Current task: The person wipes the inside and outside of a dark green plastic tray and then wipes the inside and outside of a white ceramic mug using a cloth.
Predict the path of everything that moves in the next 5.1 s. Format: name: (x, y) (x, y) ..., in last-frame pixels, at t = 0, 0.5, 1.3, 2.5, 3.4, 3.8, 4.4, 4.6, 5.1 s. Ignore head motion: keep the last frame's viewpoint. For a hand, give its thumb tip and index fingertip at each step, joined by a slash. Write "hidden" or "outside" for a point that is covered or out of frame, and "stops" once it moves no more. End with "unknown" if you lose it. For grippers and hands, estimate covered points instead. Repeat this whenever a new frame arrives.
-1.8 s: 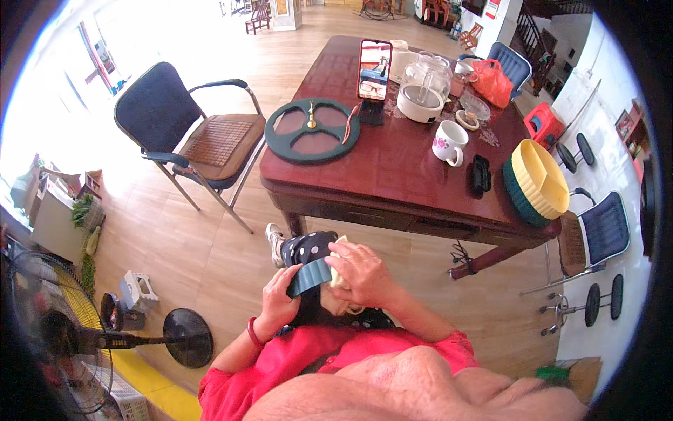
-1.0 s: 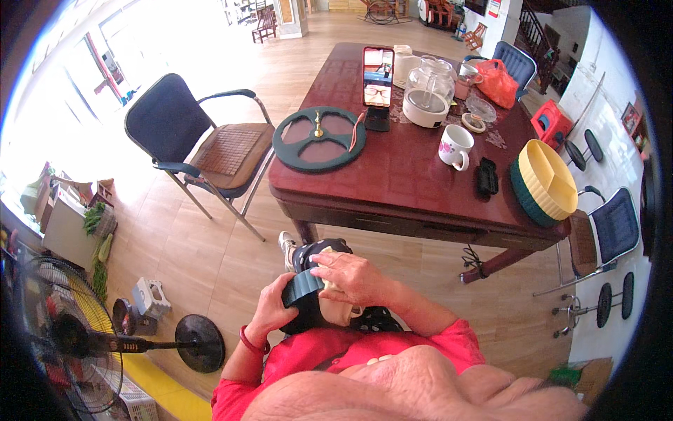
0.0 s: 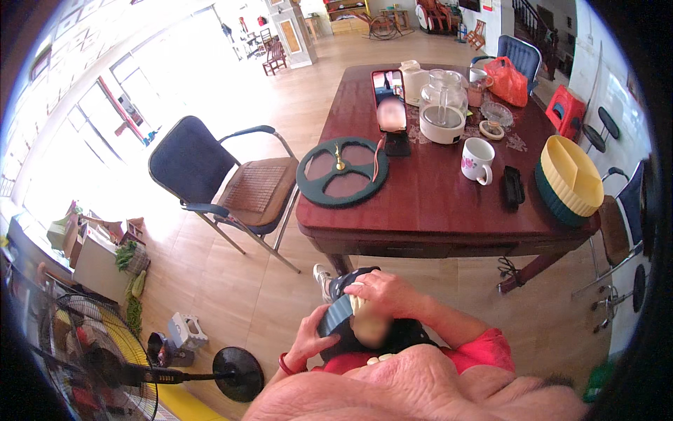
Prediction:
pale yellow cloth: (367, 318) (385, 310) (402, 310) (371, 309) (353, 287) (359, 299) (374, 321) (363, 309) (379, 318)
left hand: (339, 338)/(335, 307) (341, 342)/(340, 312) (325, 345)/(326, 320) (311, 322)/(308, 316) (314, 306)/(308, 293) (318, 309)/(310, 294) (326, 317)/(315, 300) stops
right hand: (362, 306)/(351, 290) (394, 315)/(387, 290) (410, 293)/(399, 287) (376, 298)/(367, 285) (332, 320)/(327, 298) (353, 312)/(345, 292) (381, 312)/(382, 308) (371, 297)/(360, 293) (382, 323)/(373, 308)

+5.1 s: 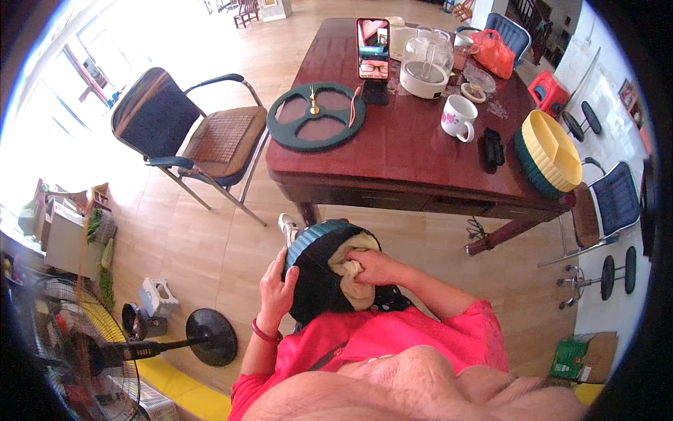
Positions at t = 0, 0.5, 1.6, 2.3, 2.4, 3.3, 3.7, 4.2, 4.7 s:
dark green round divided plastic tray: (326, 269) (325, 266) (338, 262) (342, 257) (344, 260) (336, 261) (325, 265) (330, 259) (331, 260)
pale yellow cloth: (352, 272) (341, 270) (320, 275) (321, 252) (323, 254) (334, 280) (387, 264) (369, 281) (365, 285)
left hand: (294, 267)/(284, 248) (296, 262)/(283, 244) (297, 255)/(293, 237) (299, 253)/(293, 239) (301, 255)/(293, 239) (306, 254)/(298, 237) (294, 249)/(291, 236) (300, 260)/(293, 239) (296, 261)/(291, 240)
right hand: (357, 277)/(345, 260) (341, 265)/(344, 235) (326, 302)/(315, 268) (303, 284)/(296, 256) (304, 286)/(300, 258) (328, 315)/(322, 303) (425, 242)/(404, 245) (352, 283)/(346, 263) (351, 288)/(347, 274)

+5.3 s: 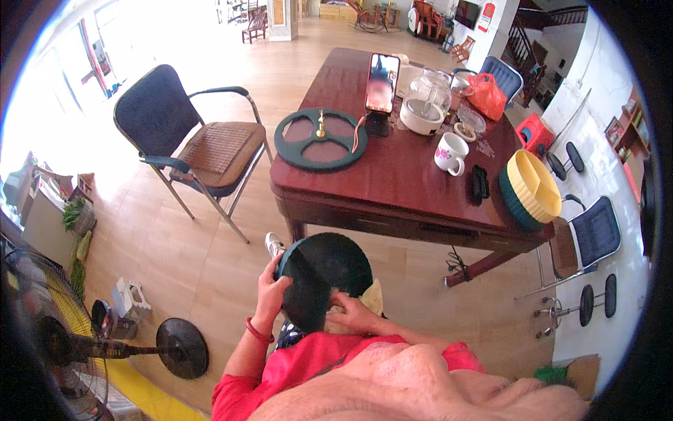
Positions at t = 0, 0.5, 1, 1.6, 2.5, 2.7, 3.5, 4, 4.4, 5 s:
dark green round divided plastic tray: (322, 279) (321, 281) (323, 282) (317, 281) (330, 284) (320, 251) (355, 192) (350, 197) (312, 255) (304, 289)
pale yellow cloth: (363, 305) (351, 303) (354, 306) (343, 317) (380, 237) (419, 213) (335, 242) (348, 244) (374, 244) (360, 277)
left hand: (288, 280)/(283, 254) (284, 282)/(284, 253) (287, 285)/(287, 254) (278, 275)/(277, 252) (304, 308)/(283, 284) (276, 297)/(247, 267) (320, 263)/(282, 244) (310, 293)/(278, 279) (272, 308)/(236, 289) (303, 314)/(281, 285)
right hand: (327, 315)/(328, 299) (350, 307)/(348, 295) (346, 304)/(351, 291) (331, 336)/(327, 318) (378, 261)/(366, 218) (438, 205)/(431, 184) (310, 298)/(316, 269) (326, 278)/(330, 260) (396, 218)/(376, 189) (352, 299)/(341, 253)

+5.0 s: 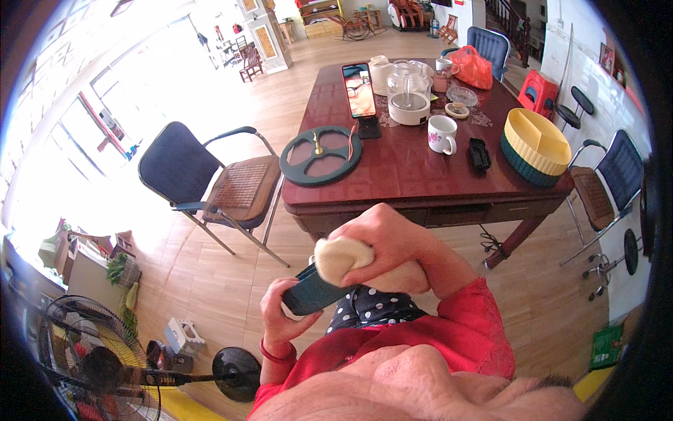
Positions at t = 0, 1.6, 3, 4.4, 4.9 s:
dark green round divided plastic tray: (318, 286) (308, 260) (302, 253) (273, 240) (282, 247)
pale yellow cloth: (352, 263) (389, 246) (377, 229) (326, 233) (365, 219)
left hand: (321, 309)/(296, 286) (256, 312)/(247, 282) (281, 316)/(264, 279) (274, 316)/(254, 280) (265, 328)/(249, 289)
right hand: (348, 283)/(333, 246) (391, 224)/(365, 223) (360, 218)/(364, 202) (324, 249)/(332, 210) (366, 190)/(345, 189)

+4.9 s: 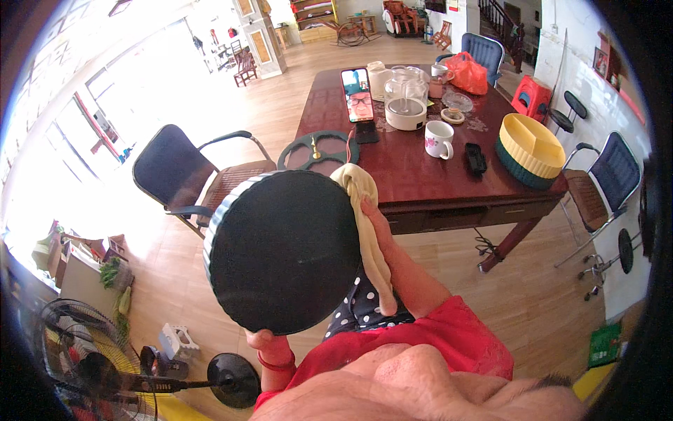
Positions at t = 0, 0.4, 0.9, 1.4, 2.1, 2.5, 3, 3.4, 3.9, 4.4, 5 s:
dark green round divided plastic tray: (282, 252) (276, 241) (338, 218) (274, 208) (276, 207) (286, 175) (340, 170) (319, 198) (299, 219) (294, 203) (278, 201)
pale yellow cloth: (365, 223) (366, 244) (368, 218) (370, 184) (370, 199) (388, 184) (418, 170) (347, 150) (328, 169) (371, 139) (373, 183)
left hand: (266, 334)/(248, 294) (258, 318)/(250, 283) (320, 297)/(316, 307) (284, 280)/(277, 288) (246, 268)/(219, 240) (231, 237)/(193, 193) (285, 204)/(278, 154) (277, 228)/(268, 173) (255, 256)/(233, 203) (239, 266)/(205, 209) (232, 284)/(185, 254)
right hand: (366, 194)/(344, 193) (371, 213)/(340, 209) (341, 227)/(319, 229) (359, 207)/(343, 178) (343, 219)/(346, 189) (359, 210)/(367, 183) (381, 215)/(400, 176) (349, 147)/(350, 113) (331, 168)/(334, 132) (362, 140)/(357, 116) (350, 175)/(355, 152)

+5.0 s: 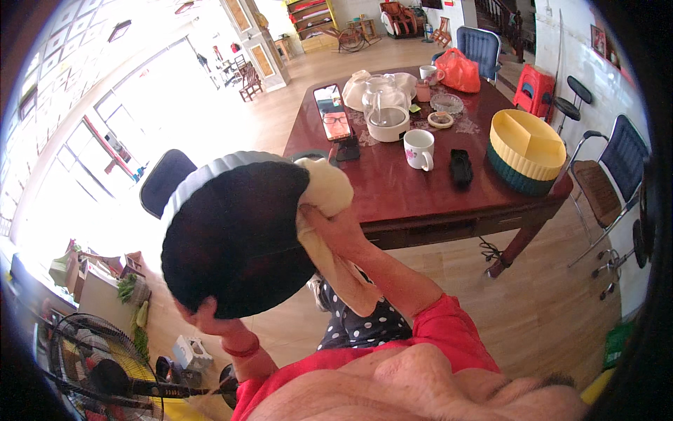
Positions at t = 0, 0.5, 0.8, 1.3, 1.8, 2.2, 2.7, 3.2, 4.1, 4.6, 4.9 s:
dark green round divided plastic tray: (240, 234) (263, 264) (278, 263) (256, 245) (235, 240) (255, 245) (239, 257) (252, 278) (269, 278) (259, 265) (269, 267)
pale yellow cloth: (329, 210) (251, 214) (316, 209) (325, 209) (317, 209) (337, 228) (321, 221) (308, 235) (327, 238) (343, 254) (357, 257)
left hand: (208, 304)/(173, 278) (234, 302)/(198, 260) (239, 301)/(205, 256) (230, 308)/(199, 279) (212, 302)/(204, 277) (235, 310)/(219, 283) (227, 316)/(215, 294) (218, 314)/(196, 289) (242, 317)/(226, 295) (230, 317)/(223, 291) (237, 318)/(228, 291)
right hand: (304, 205)/(310, 182) (278, 214)/(262, 187) (318, 234)/(308, 201) (305, 222)/(309, 176) (301, 221)/(296, 202) (328, 226)/(320, 214) (297, 240)/(293, 217) (291, 266)/(284, 241) (297, 250)/(312, 221) (323, 265)/(323, 244) (331, 266)/(329, 251)

